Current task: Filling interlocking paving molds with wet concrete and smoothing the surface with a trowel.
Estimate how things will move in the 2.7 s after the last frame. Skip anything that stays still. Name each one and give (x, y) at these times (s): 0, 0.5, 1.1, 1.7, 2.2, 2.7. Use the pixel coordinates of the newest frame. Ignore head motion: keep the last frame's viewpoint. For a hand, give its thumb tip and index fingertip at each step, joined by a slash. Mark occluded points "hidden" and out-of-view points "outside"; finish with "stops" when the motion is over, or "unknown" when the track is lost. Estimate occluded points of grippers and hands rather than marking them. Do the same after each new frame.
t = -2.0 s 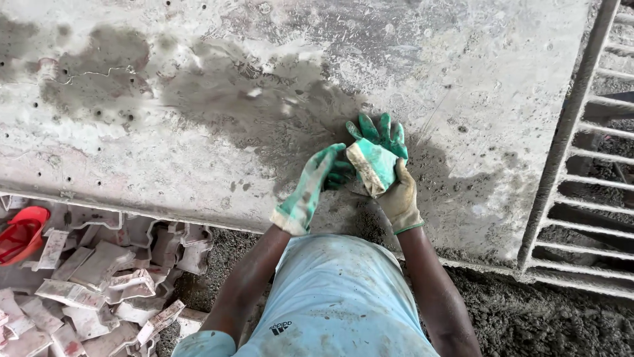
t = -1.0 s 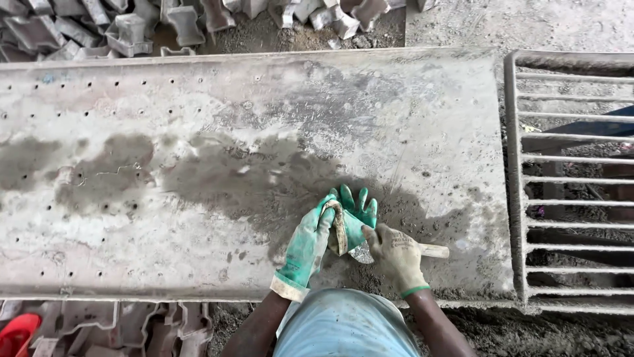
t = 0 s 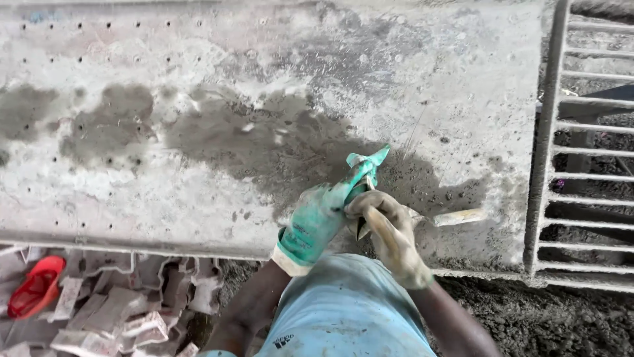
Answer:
metal trowel with wooden handle: (426, 219) (426, 219) (426, 219) (426, 219) (426, 219) (539, 240)
left hand: (355, 198)/(353, 181) (365, 207)/(381, 183) (402, 213)/(399, 209) (422, 232)/(427, 229) (406, 204)/(412, 199) (312, 205)/(317, 207)
right hand: (376, 212)/(362, 212) (364, 218)/(348, 201) (371, 152)/(372, 120) (408, 115)/(430, 79) (498, 159)/(495, 143) (556, 233)/(562, 238)

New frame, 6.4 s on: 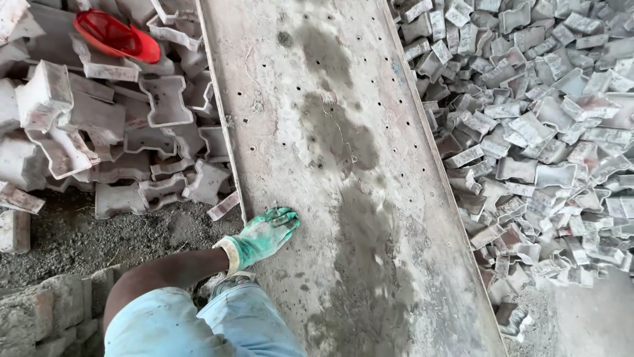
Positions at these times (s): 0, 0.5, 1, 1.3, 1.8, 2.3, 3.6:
left hand: (278, 243)/(294, 228) (281, 248)/(293, 231) (294, 221)/(303, 210) (301, 213)/(309, 204) stops

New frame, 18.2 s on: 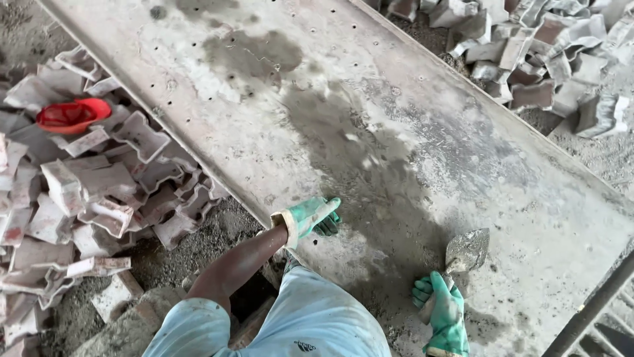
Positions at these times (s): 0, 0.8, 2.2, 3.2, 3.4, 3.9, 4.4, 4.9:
metal trowel with wooden handle: (459, 261) (460, 263) (463, 273) stops
left hand: (340, 202)/(338, 221) (342, 200)/(340, 222) (349, 209)/(344, 231) (344, 206)/(340, 226) (342, 207)/(339, 229) (343, 207)/(339, 228) (347, 212)/(342, 234) (348, 213)/(343, 233)

